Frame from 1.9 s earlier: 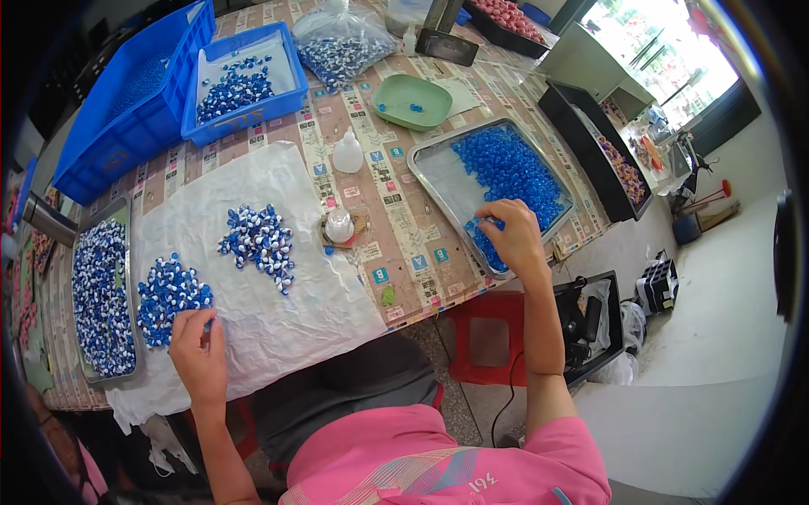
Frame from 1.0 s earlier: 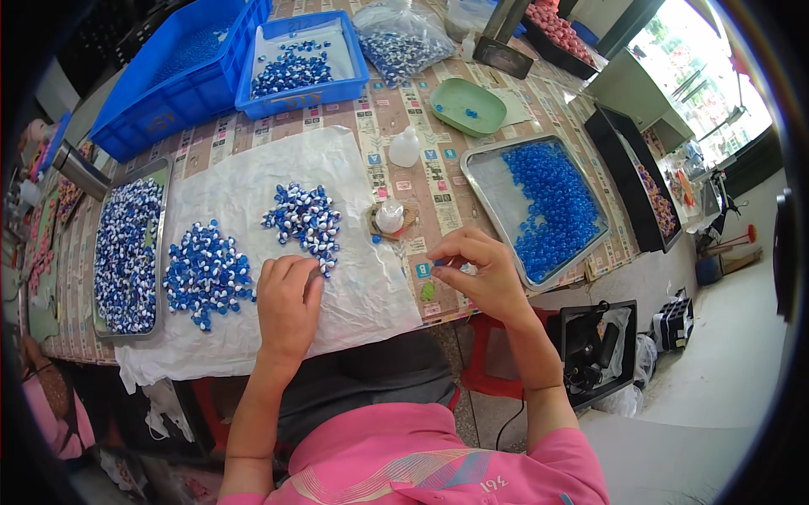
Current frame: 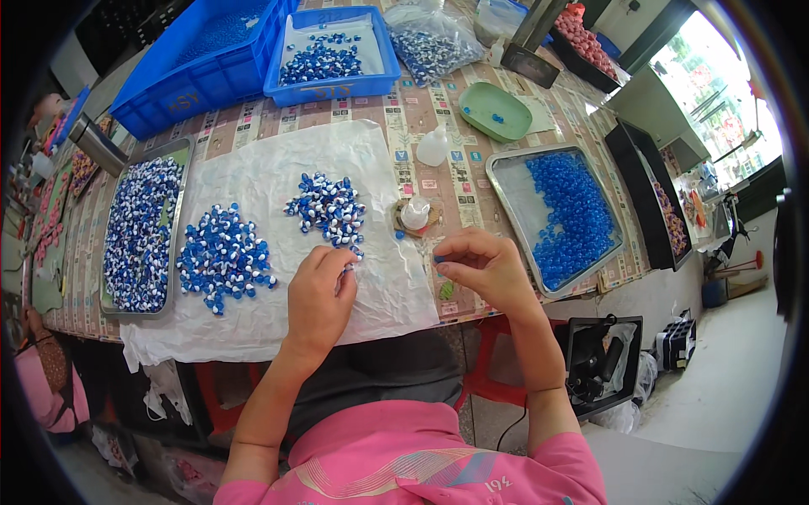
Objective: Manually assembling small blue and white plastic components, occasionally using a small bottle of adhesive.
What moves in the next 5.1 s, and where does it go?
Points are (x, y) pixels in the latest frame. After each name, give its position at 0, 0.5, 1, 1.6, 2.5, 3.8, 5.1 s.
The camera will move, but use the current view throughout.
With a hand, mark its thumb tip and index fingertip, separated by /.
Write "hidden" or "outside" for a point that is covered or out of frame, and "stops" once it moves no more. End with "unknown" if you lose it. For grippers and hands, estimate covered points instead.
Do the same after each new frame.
translucent blue plastic cap: (439, 259) (435, 240) (410, 210) (375, 295) (371, 304) hidden hidden
blue and white plastic piece: (348, 266) (372, 294) (365, 294) (369, 296) (369, 309) hidden hidden
left hand: (350, 275)/(352, 262) (369, 301)/(371, 287) (355, 299)/(362, 285) (358, 300)/(367, 285) (357, 304)/(360, 298) (278, 266)/(278, 251) outside
right hand: (442, 271)/(437, 253) (438, 248)/(435, 232) (416, 214)/(411, 199) (385, 300)/(379, 287) (385, 311)/(382, 305) outside outside

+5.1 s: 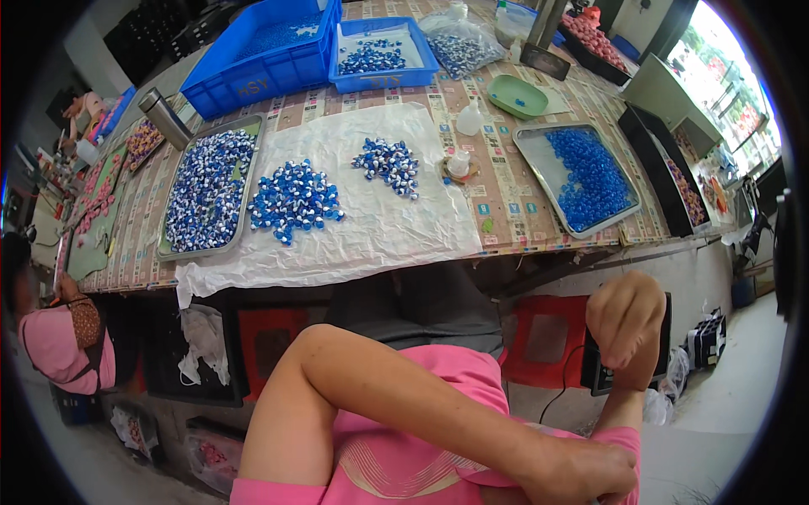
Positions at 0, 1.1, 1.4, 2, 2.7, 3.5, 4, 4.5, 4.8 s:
translucent blue plastic cap: hidden hidden hidden hidden (576, 157) (454, 167) (468, 171) (460, 172) (453, 176)
blue and white plastic piece: hidden hidden hidden hidden hidden hidden hidden (399, 157) (420, 181)
left hand: outside (649, 477)/(666, 462) (669, 418)/(676, 411) (699, 273)/(706, 274) (636, 277)/(665, 288) (350, 135)/(358, 119) (390, 163)/(395, 148) (395, 164)/(401, 150) (417, 183)/(423, 176)
right hand: (634, 353)/(619, 358) (619, 283)/(608, 279) (632, 193)/(629, 181) (595, 159)/(592, 144) (574, 160)/(574, 148) (459, 173)/(456, 160) (467, 179)/(466, 166) (460, 180)/(460, 165) (455, 182)/(452, 171)

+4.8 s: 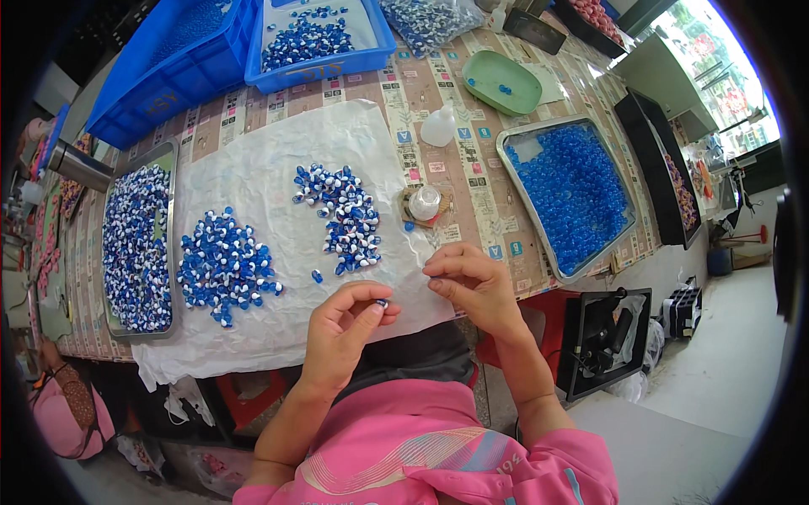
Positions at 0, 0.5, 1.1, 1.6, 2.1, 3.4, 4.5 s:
translucent blue plastic cap: (431, 278) (425, 284) (438, 221) (412, 212) (394, 295) (391, 327) hidden
blue and white plastic piece: (382, 303) (395, 313) (390, 318) (379, 321) (380, 314) (387, 325) hidden
left hand: (377, 308)/(386, 291) (388, 318)/(394, 300) (380, 323)/(386, 307) (368, 329)/(375, 309) (369, 325)/(376, 301) (381, 335)/(381, 317) (348, 277)/(350, 267)
right hand: (434, 287)/(430, 271) (432, 291)/(426, 277) (444, 230)/(442, 217) (421, 217)/(416, 204) (407, 296)/(400, 283) (402, 334)/(397, 323) (543, 168)/(539, 159)

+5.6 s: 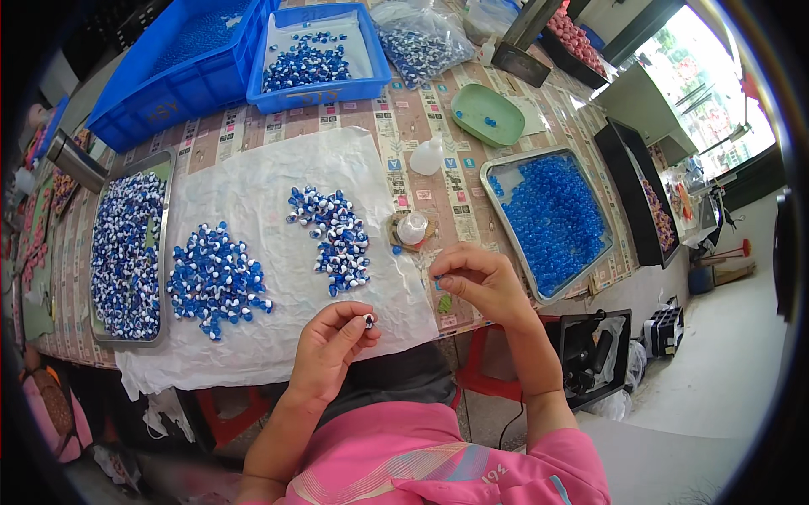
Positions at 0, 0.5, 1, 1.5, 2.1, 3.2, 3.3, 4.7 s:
translucent blue plastic cap: (437, 283) (422, 290) (423, 239) (406, 233) (369, 323) (365, 321) (367, 320) hidden
left hand: (359, 320)/(364, 310) (357, 321)/(363, 310) (355, 327)/(361, 313) (351, 334)/(358, 320) (354, 329)/(363, 312) (354, 329)/(360, 315) (355, 327)/(360, 313) (301, 301)/(298, 282)
right hand: (443, 284)/(435, 271) (433, 295)/(425, 282) (432, 247)/(426, 231) (418, 238)/(412, 226) (385, 329)/(376, 319) (401, 323)/(395, 309) (410, 317)/(405, 302) (521, 203)/(519, 191)

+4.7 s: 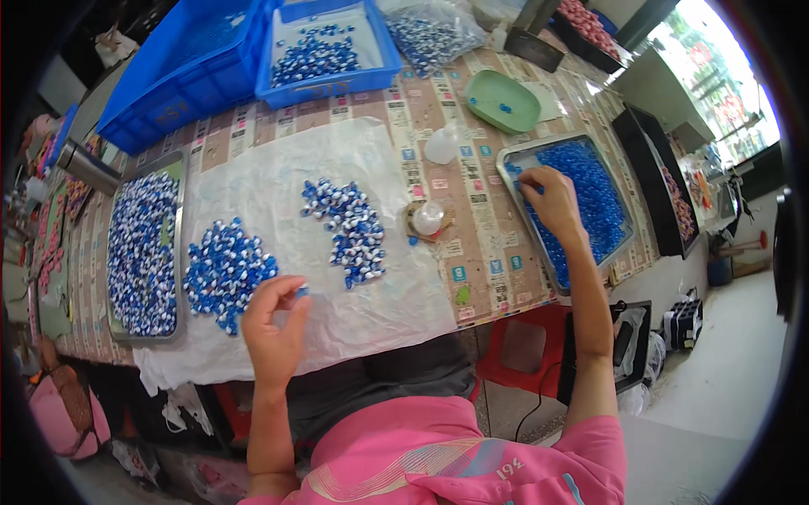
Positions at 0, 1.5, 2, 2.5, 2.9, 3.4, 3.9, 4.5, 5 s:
translucent blue plastic cap: hidden (462, 264) (442, 286) (432, 285) (442, 278) (433, 224) (408, 226) (379, 321) (377, 327)
blue and white plastic piece: hidden hidden hidden hidden (340, 292) (350, 317) (365, 333) (374, 325) (372, 328)
left hand: (304, 302)/(299, 283) (346, 311)/(348, 297) unknown
right hand: (527, 189)/(524, 176) (466, 271)/(456, 256) (447, 297)/(443, 280) (439, 295)/(433, 280) (450, 288)/(445, 276) (442, 232)/(437, 218) (420, 230)/(416, 220) (394, 327)/(386, 320) (391, 332)/(383, 324)

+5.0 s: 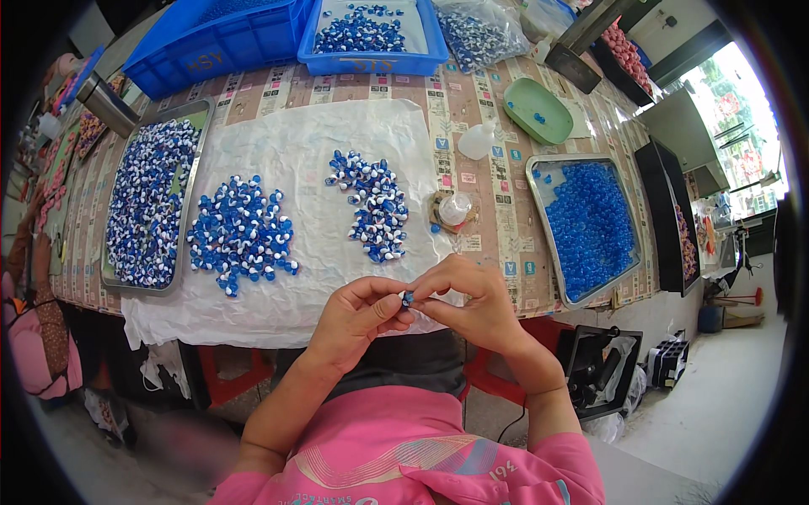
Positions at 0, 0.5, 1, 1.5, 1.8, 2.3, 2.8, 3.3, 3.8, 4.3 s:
translucent blue plastic cap: (408, 298) (409, 302) (393, 287) hidden hidden hidden hidden hidden hidden hidden
translucent blue plastic cap: hidden hidden hidden hidden (558, 176) (547, 189) (485, 236) (480, 251) (477, 208) (465, 205)
blue and white plastic piece: hidden hidden hidden hidden hidden hidden hidden hidden (392, 284) (409, 315)
left hand: (391, 296)/(402, 286) (394, 298)/(400, 292) (376, 285)/(384, 283) (280, 241)/(279, 231) (279, 233)/(280, 218) (365, 272)/(370, 259) (367, 270)/(372, 256) (370, 257)/(376, 243) (385, 286)/(391, 277) (394, 313)/(404, 299)
right hand: (423, 304)/(418, 295) (424, 310)/(419, 301) (443, 285)/(439, 273) (585, 197)/(585, 186) (556, 180)/(554, 169) (550, 195)/(549, 183) (486, 250)/(486, 236) (483, 261)/(481, 245) (482, 216)/(480, 201) (472, 210)/(471, 198)

